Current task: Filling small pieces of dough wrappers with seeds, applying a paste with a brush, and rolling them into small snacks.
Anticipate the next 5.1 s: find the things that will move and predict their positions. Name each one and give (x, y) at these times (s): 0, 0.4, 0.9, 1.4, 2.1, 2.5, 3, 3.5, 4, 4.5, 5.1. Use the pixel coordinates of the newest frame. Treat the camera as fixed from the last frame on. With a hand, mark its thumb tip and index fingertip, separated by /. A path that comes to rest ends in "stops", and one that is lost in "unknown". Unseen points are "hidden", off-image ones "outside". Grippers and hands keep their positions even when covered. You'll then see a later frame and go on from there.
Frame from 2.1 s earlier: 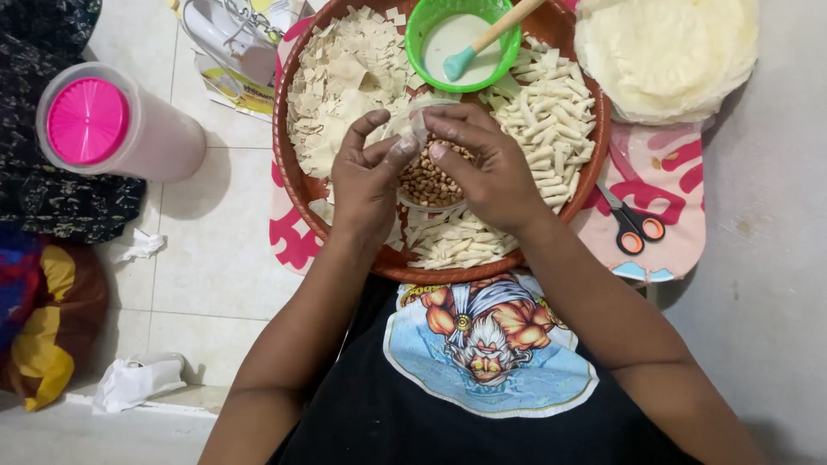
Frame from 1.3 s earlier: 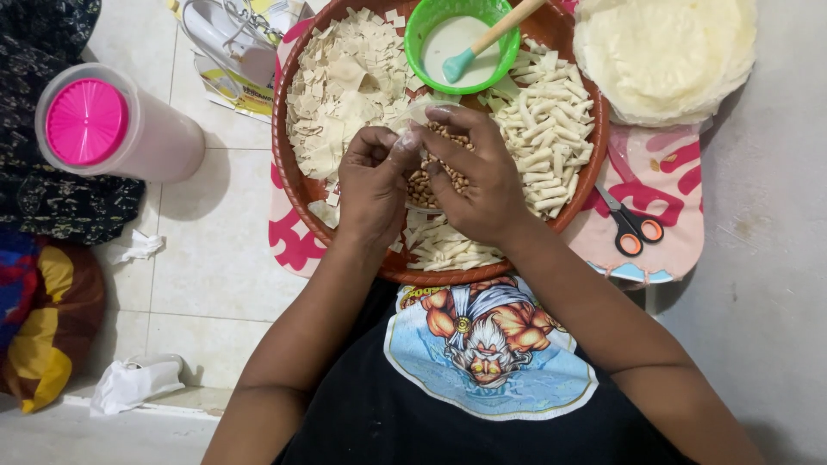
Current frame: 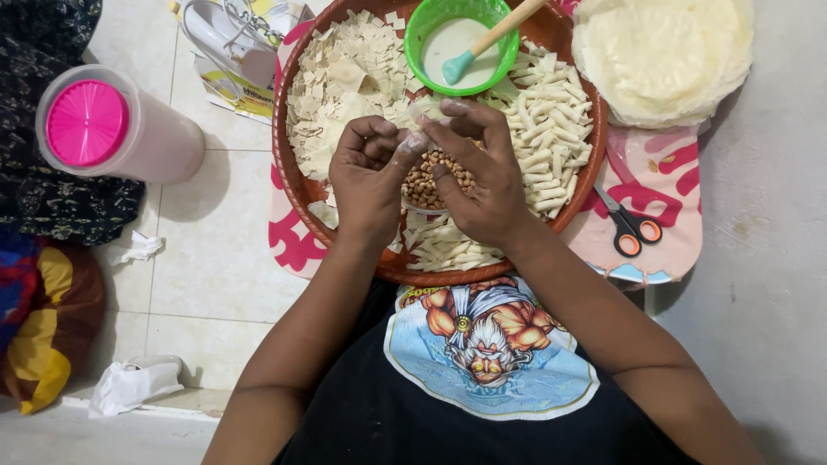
small dough wrapper piece: (420, 116) (424, 134) (422, 139) (422, 136) (424, 141) (432, 150) (430, 150) (429, 153) (429, 152) (427, 157) (427, 145)
left hand: (418, 142)/(389, 133) (421, 155)/(391, 127) (429, 149)/(387, 126) (419, 147)/(395, 132) (414, 143)/(391, 126) (419, 152)/(401, 121) (411, 154)/(394, 122) (414, 160)/(397, 126) (430, 167)/(400, 131) (434, 170)/(402, 131) (418, 155)/(403, 127)
right hand: (436, 163)/(420, 125) (448, 169)/(471, 89) (453, 164)/(464, 114) (452, 161)/(442, 107) (439, 161)/(440, 137) (453, 151)/(448, 151) (451, 158)/(449, 142) (448, 156)/(446, 154) (450, 151)/(451, 151) (448, 155)/(449, 162) (453, 152)/(445, 143)

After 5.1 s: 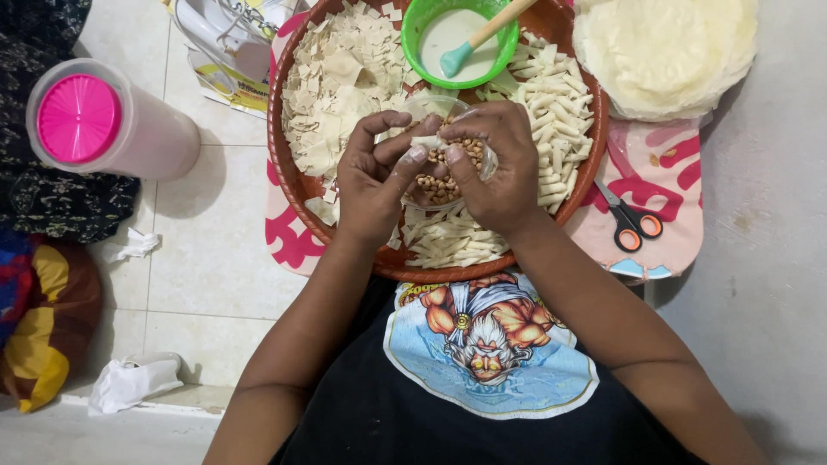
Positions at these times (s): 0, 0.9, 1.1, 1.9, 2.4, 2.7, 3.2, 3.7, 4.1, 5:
small dough wrapper piece: hidden hidden hidden hidden hidden hidden hidden hidden (377, 215) (381, 142)
left hand: (418, 150)/(402, 123) (432, 156)/(420, 144) (441, 156)/(424, 141) (439, 152)/(414, 131) (531, 117)/(543, 68) (558, 115)/(572, 106) (549, 110)/(556, 101) (336, 214)/(344, 190) (359, 226)/(366, 210) (368, 149)/(359, 142)
right hand: (453, 147)/(445, 139) (456, 152)/(437, 140) (449, 150)/(442, 137) (463, 139)/(441, 135) (644, 111)/(680, 79) (654, 128)/(690, 99) (651, 141)/(684, 113) (555, 140)/(582, 115) (551, 141)/(572, 115) (443, 154)/(424, 128)

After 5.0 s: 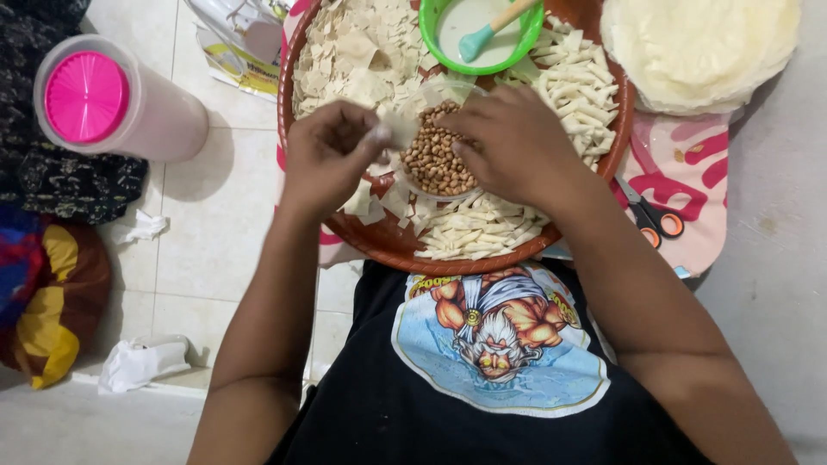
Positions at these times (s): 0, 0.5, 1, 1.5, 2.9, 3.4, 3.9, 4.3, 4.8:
small dough wrapper piece: (399, 129) (427, 104) (445, 118) (446, 107) (445, 112) (448, 124) (450, 118) (453, 113) (457, 134)
left hand: (385, 137)/(377, 129) (414, 111)/(412, 104) (432, 124)/(429, 116) (425, 120)/(428, 109) (428, 130)/(417, 99) (439, 140)/(421, 100) (439, 141)/(419, 98) (443, 139)/(421, 95) (446, 154)/(419, 99)
right hand: (461, 144)/(442, 117) (452, 153)/(455, 133) (467, 133)/(462, 120) (450, 128)/(442, 127) (451, 138)/(457, 130) (454, 140)/(464, 135) (459, 141)/(461, 131) (464, 142)/(461, 132) (468, 136)/(458, 128)

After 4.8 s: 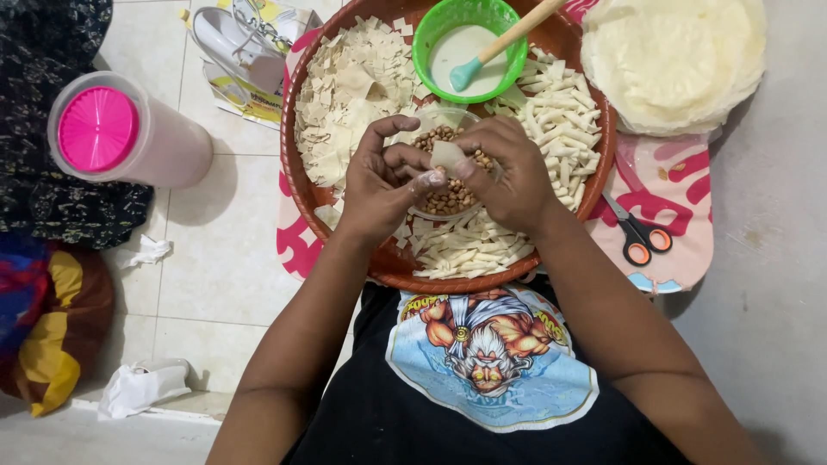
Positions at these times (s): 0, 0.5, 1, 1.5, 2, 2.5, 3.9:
small dough wrapper piece: (447, 156) (440, 156) (436, 138) (435, 143) (436, 138) (438, 110) (429, 42)
teal brush with wooden handle: (503, 43) (503, 43) (503, 43) (503, 43) (503, 43) (503, 43) (491, 11)
left hand: (437, 174)/(411, 124) (434, 167)/(414, 160) (432, 164)/(426, 156) (430, 160)/(406, 127) (434, 153)/(401, 136) (434, 124)/(403, 84) (425, 55)/(403, 13)
right hand: (457, 158)/(448, 151) (448, 163)/(445, 157) (456, 151)/(452, 145) (452, 155)/(446, 148) (455, 153)/(445, 143) (495, 101)/(520, 78) outside

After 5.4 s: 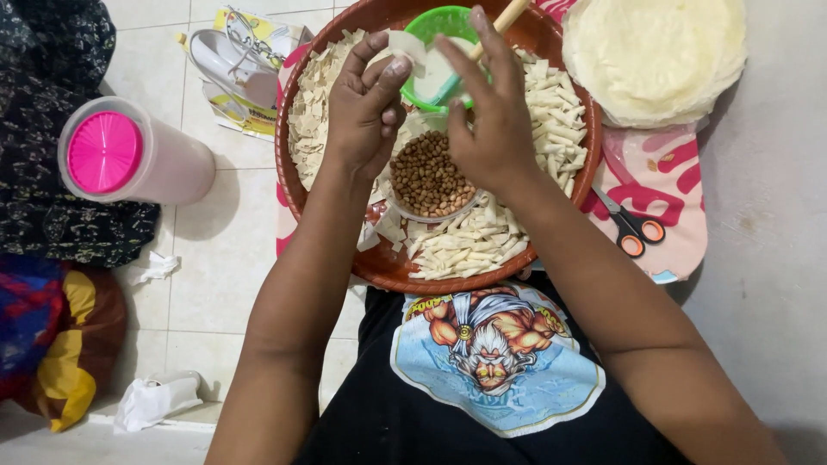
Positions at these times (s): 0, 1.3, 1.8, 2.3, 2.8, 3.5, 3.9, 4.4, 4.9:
small dough wrapper piece: (407, 48) (427, 90) (429, 85) (420, 86) (414, 89) (398, 87) (405, 83) hidden hidden
left hand: (397, 68)/(382, 41) (419, 99)/(395, 79) (418, 92)/(415, 87) (422, 99)/(402, 86) (418, 100)/(393, 85) (406, 98)/(382, 62) (401, 93)/(380, 50) (515, 206)/(519, 188) (367, 196)/(373, 181)
right hand: (461, 99)/(439, 38) (441, 95)/(430, 90) (447, 106)/(433, 82) (450, 116)/(428, 88) (451, 125)/(415, 89) (457, 119)/(436, 76) (463, 107)/(456, 73) (630, 103)/(710, 49) (568, 139)/(606, 95)

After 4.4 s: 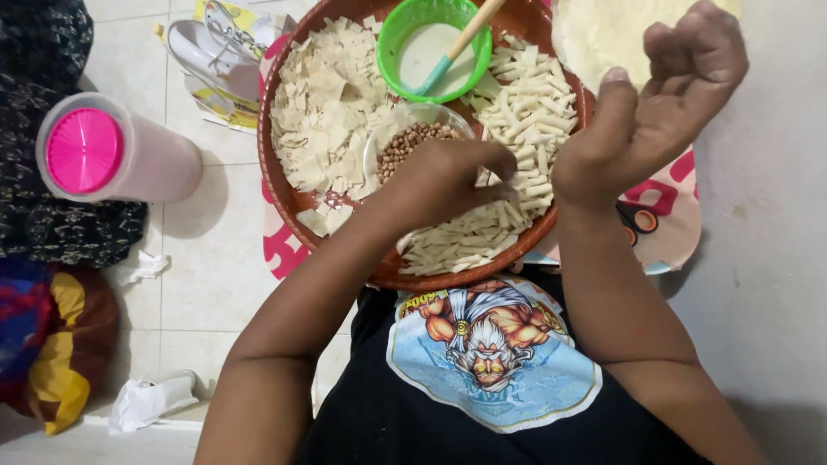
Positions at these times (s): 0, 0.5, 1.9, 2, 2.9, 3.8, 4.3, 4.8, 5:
small dough wrapper piece: hidden hidden (342, 214) (340, 218) (400, 115) (409, 125) (422, 144) (394, 124) (388, 120)
left hand: (503, 194)/(506, 175) (352, 187)/(358, 172) (328, 213)/(322, 212) (323, 221)/(319, 216) (381, 127)/(383, 120) (395, 143)/(388, 132) (418, 160)/(411, 134) (383, 144)/(379, 138) (376, 140)/(375, 133)
right hand: (616, 84)/(697, 25) (554, 123)/(592, 76) (418, 191)/(402, 176) (419, 190)/(411, 176) (439, 145)/(427, 136) (416, 163)/(410, 136) (434, 142)/(429, 131) (424, 158)/(423, 137) (436, 154)/(425, 138)

